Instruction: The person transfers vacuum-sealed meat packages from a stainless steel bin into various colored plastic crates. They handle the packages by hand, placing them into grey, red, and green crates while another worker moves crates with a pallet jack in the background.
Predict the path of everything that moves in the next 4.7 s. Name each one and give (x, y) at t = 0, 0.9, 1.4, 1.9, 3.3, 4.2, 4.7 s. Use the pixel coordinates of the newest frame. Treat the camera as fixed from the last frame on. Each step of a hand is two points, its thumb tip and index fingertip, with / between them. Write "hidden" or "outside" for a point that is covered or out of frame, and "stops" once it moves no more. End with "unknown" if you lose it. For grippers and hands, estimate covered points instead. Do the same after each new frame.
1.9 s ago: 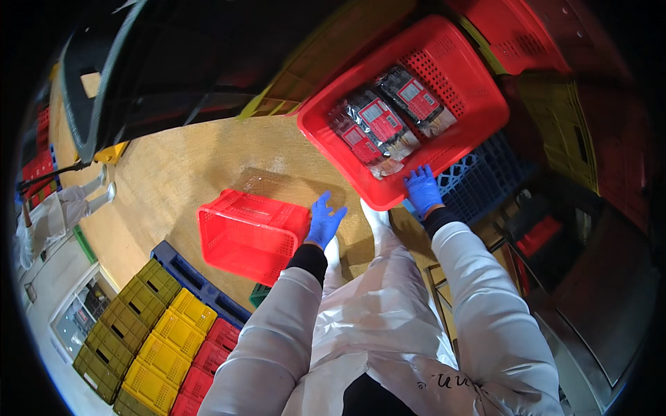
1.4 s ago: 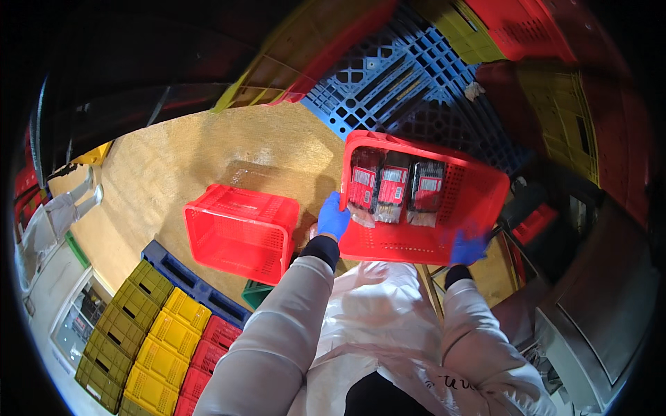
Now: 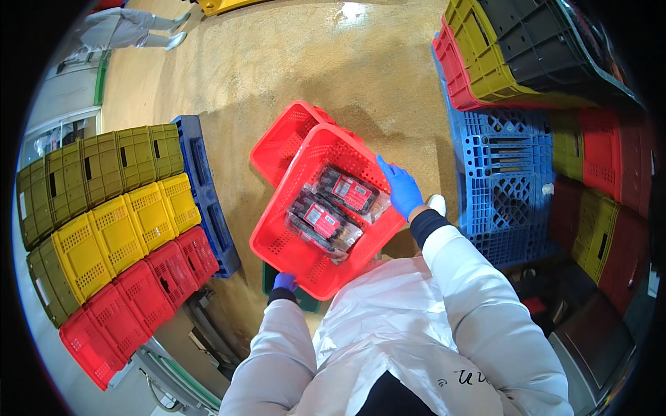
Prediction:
left hand: (295, 279)/(295, 271) (270, 265)/(252, 244) (294, 309)/(276, 290) (300, 303)/(279, 280) (278, 315)/(263, 298) (272, 312)/(256, 297) (265, 304)/(249, 292)
right hand: (393, 185)/(380, 157) (307, 374)/(286, 347) (484, 354)/(495, 339) (463, 358)/(471, 343) (446, 372)/(456, 360) (429, 378)/(438, 365) (423, 372)/(432, 358)

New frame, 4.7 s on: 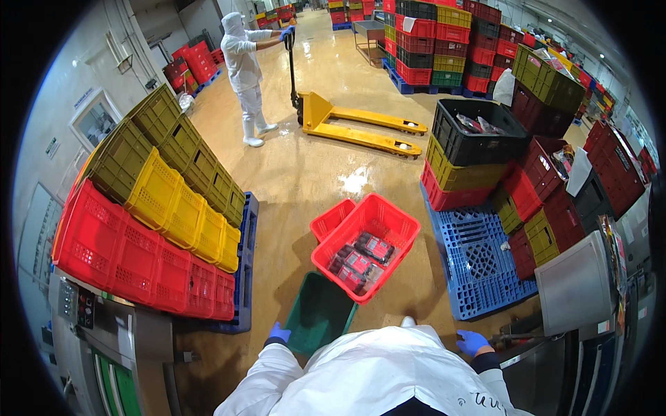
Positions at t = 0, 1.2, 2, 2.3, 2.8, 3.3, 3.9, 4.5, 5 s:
red perforated plastic basket: (366, 248) (366, 244) (342, 228) (347, 226) (379, 235) (410, 279) (432, 333) stops
left hand: (289, 331)/(274, 320) (319, 269)/(308, 253) (350, 281)/(343, 281) (357, 276)/(349, 276) (385, 308)/(386, 301) (335, 359)/(336, 352) (370, 382)/(377, 375) outside outside
right hand: (457, 343)/(459, 332) (389, 297)/(391, 287) (389, 225)/(383, 210) (400, 225)/(392, 212) (392, 288)/(395, 278) (435, 335)/(432, 325) (432, 380)/(431, 369) outside outside

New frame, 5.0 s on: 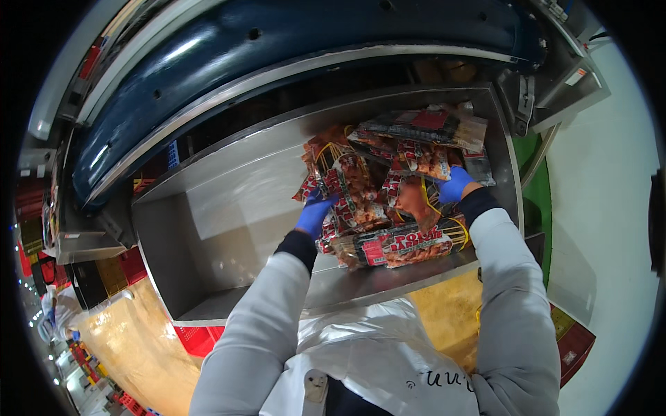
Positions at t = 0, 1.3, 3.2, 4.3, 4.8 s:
red perforated plastic basket: (200, 339) (200, 339) (200, 339) (179, 325) (183, 320)
bunch of sealed meat skewer packages: (335, 182) (234, 237) (176, 352) (168, 341) hidden
sealed meat skewer package: (425, 166) (429, 168) (216, 239) (162, 330) hidden
left hand: (334, 197)/(321, 187) (248, 250)/(243, 242) (187, 361)/(182, 358) (212, 363)/(198, 352) (179, 316)/(167, 303)
right hand: (443, 193)/(436, 184) (433, 142)/(427, 142) (205, 224)/(206, 213) (178, 323)/(171, 326) (304, 219)/(300, 198)

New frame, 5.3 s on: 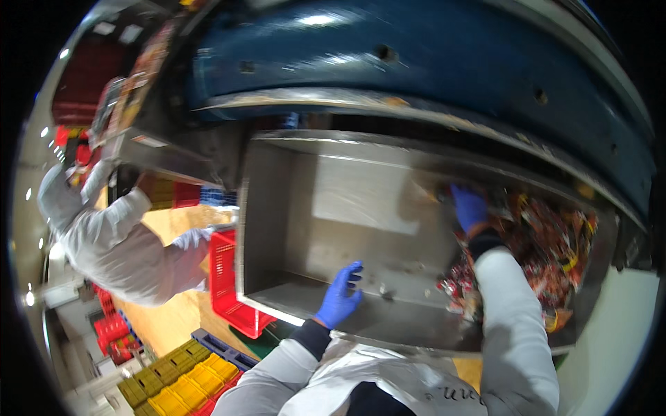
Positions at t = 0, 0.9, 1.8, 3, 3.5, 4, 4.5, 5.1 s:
sealed meat package with red label: (453, 196) (102, 64) hidden hidden hidden hidden hidden hidden
bunch of sealed meat skewer packages: hidden hidden (521, 241) (453, 213) (470, 224) (449, 231) (308, 285) (218, 305)
bunch of sealed meat skewer packages: hidden hidden (544, 224) (525, 228) (532, 253) (510, 235) (478, 238) (178, 300)
left hand: (360, 293)/(359, 264) (90, 111)/(80, 99) (469, 282)/(495, 267) (444, 236)/(440, 224) (459, 247)/(456, 235) (441, 257)/(436, 243) (321, 314)/(318, 289) (209, 327)/(197, 316)
right hand: (458, 198)/(452, 186) (370, 282)/(375, 253) (552, 240)/(547, 239) (534, 247)/(547, 228) (541, 245)/(541, 244) (514, 225)/(526, 222) (482, 255)/(501, 238) (188, 299)/(180, 292)

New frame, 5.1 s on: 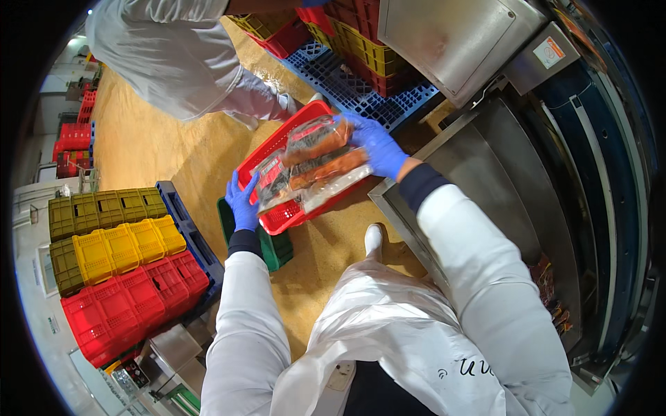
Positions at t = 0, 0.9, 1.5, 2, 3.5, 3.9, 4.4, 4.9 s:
bunch of sealed meat skewer packages: hidden (489, 259) (450, 259) (451, 257) (425, 204) (399, 225) (291, 208) (293, 173)
bunch of sealed pork skewer packages: hidden hidden (512, 330) (517, 336) (506, 325) (522, 283) (363, 173) (290, 171)
left hand: (255, 197)/(256, 175) (495, 261)/(508, 240) (475, 291)/(471, 282) (488, 281)/(486, 264) (495, 275)/(496, 254) (484, 277)/(481, 253) (321, 232)/(305, 213) (366, 228)/(376, 221)
right hand: (344, 155)/(333, 137) (523, 291)/(537, 278) (524, 283)/(530, 263) (528, 337)/(538, 319) (523, 337)/(520, 337) (536, 296)/(547, 281) (423, 213)/(419, 189) (481, 262)/(480, 259)

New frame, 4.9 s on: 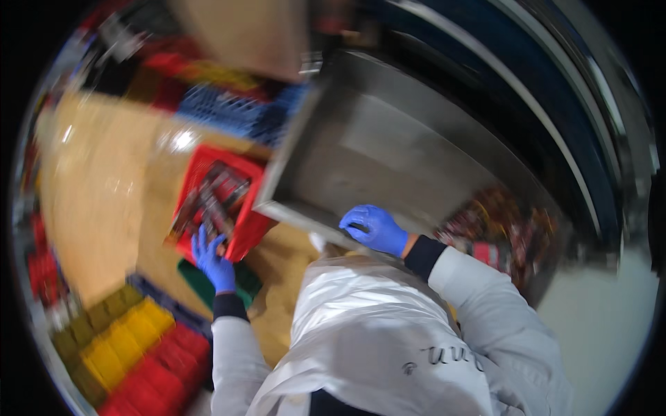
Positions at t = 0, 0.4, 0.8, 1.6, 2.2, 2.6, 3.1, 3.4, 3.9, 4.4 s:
bunch of sealed meat skewer packages: (198, 213) hidden hidden hidden (164, 219) (164, 219) (164, 219) (164, 219) (168, 223) (195, 227)
bunch of sealed pork packages with red labels: hidden (450, 260) (456, 250) (450, 238) (422, 218) (258, 150) (209, 180) (225, 175) (230, 148) (230, 148)
sealed meat skewer package: (428, 249) (428, 249) (444, 212) (411, 202) (295, 212) (172, 280) (189, 237) (207, 236) (223, 225) (223, 225)
left hand: (222, 247)/(223, 238) (424, 210)/(431, 185) (427, 225)/(421, 212) (405, 212)/(404, 203) (300, 250)/(300, 230) (169, 283)/(162, 277) (182, 261)/(182, 243) (211, 257)/(204, 241) (233, 301)/(232, 308) (254, 306)/(248, 308)
right hand: (348, 229)/(345, 226) (481, 254)/(488, 252) (485, 248)/(495, 250) (471, 232)/(488, 231) (437, 218)/(437, 211) (208, 152)/(210, 145) (202, 183)/(187, 181) (202, 195)/(200, 183) (168, 220)/(160, 222) (203, 229)/(199, 234)

